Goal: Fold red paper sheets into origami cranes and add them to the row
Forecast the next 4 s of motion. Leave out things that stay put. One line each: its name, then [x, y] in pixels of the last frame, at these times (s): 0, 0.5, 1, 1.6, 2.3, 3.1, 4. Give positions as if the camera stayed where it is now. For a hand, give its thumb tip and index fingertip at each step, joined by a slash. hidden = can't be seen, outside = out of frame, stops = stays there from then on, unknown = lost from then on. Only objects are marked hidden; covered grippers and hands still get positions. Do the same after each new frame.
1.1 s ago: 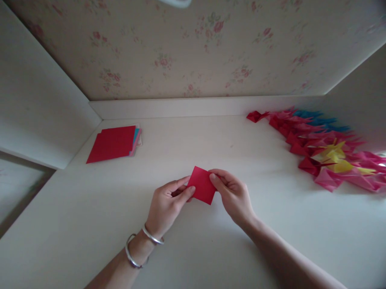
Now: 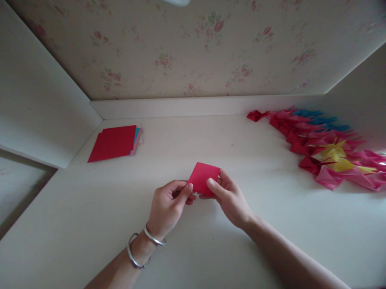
folded red paper sheet: [204, 178] [205, 178] [197, 172] [208, 179] [208, 179] [206, 173] [203, 175]
left hand: [194, 185]/[196, 189] [193, 185]/[194, 185] [185, 178]/[183, 173] [194, 187]/[196, 183] [195, 185]/[195, 181] [193, 188]/[191, 168] [199, 194]/[191, 171]
right hand: [207, 179]/[203, 173] [198, 188]/[206, 167] [199, 188]/[200, 169] [196, 188]/[200, 207] [196, 187]/[203, 208] [200, 186]/[209, 211] [222, 174]/[217, 199]

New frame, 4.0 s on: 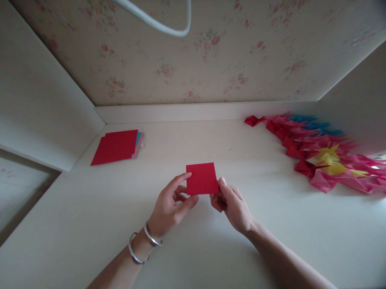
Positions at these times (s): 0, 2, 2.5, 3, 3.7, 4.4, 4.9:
folded red paper sheet: [201, 178] [188, 179] [188, 178] [182, 175] [186, 179] [192, 181] [193, 184]
left hand: [197, 196]/[190, 174] [187, 180]/[189, 184] [186, 181]/[189, 183] [185, 177]/[190, 187] [189, 180]/[190, 185] [198, 189]/[202, 188] [200, 191]/[202, 188]

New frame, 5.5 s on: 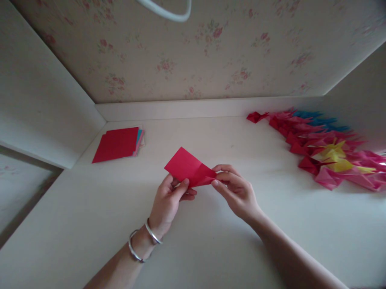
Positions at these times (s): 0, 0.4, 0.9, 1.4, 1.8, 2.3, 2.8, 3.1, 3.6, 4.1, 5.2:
folded red paper sheet: [191, 169] [194, 164] [193, 169] [193, 170] [195, 170] [194, 170] [195, 171] stops
left hand: [190, 178]/[186, 178] [196, 187]/[197, 180] [197, 188]/[198, 184] [197, 188]/[197, 182] [197, 188]/[198, 184] [196, 189]/[198, 186] [195, 188]/[183, 165] [197, 187]/[171, 163] [193, 182]/[180, 165] [197, 186]/[197, 187] [195, 183]/[197, 194]
right hand: [214, 182]/[212, 184] [216, 179]/[213, 181] [214, 179]/[213, 183] [213, 178]/[214, 184] [214, 179]/[217, 188] [214, 179]/[213, 182] [212, 178]/[210, 174] [212, 176]/[208, 177] [212, 176]/[207, 178] stops

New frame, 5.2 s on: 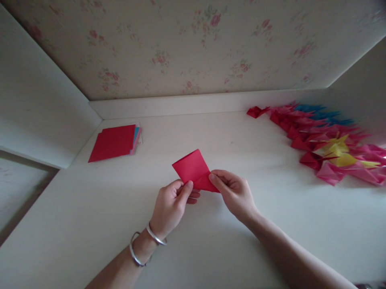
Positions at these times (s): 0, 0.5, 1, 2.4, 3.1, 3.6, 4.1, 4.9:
left hand: [194, 182]/[195, 192] [194, 183]/[195, 192] [196, 184]/[197, 187] [189, 176]/[190, 184] [192, 183]/[192, 180] [192, 189]/[195, 189] [197, 189]/[197, 193] [196, 185]/[183, 184]
right hand: [210, 174]/[206, 178] [207, 177]/[203, 180] [203, 182]/[198, 178] [202, 181]/[198, 180] [210, 176]/[212, 171] [212, 175]/[210, 176] [214, 175]/[220, 181] [214, 172]/[225, 171]

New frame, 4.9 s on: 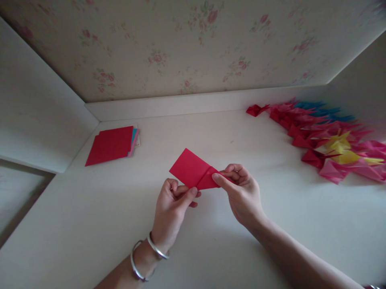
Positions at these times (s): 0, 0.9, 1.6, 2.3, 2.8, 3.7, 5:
folded red paper sheet: [194, 171] [193, 179] [189, 178] [194, 178] [183, 172] [188, 172] [195, 177]
left hand: [197, 187]/[183, 187] [199, 188]/[201, 187] [196, 186]/[198, 187] [201, 188]/[203, 195] [190, 183]/[191, 186] [181, 186]/[191, 171] [188, 179]/[193, 182]
right hand: [215, 174]/[226, 172] [201, 187]/[207, 175] [205, 182]/[208, 169] [198, 189]/[201, 199] [235, 159]/[233, 182] [211, 180]/[212, 206] [205, 198]/[201, 195]

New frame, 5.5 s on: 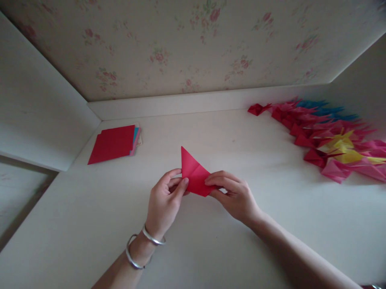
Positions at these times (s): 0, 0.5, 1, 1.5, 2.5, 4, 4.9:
folded red paper sheet: [195, 174] [199, 170] [200, 169] [200, 172] [203, 178] [192, 172] [205, 181]
left hand: [188, 179]/[184, 170] [192, 183]/[194, 178] [194, 186]/[196, 182] [195, 184]/[190, 172] [199, 188]/[200, 186] [189, 178]/[188, 178] [195, 189]/[199, 180]
right hand: [206, 188]/[204, 187] [215, 172]/[212, 179] [215, 173]/[213, 178] [213, 176]/[215, 175] [200, 189]/[205, 170] [212, 179]/[207, 194] [209, 179]/[205, 189]

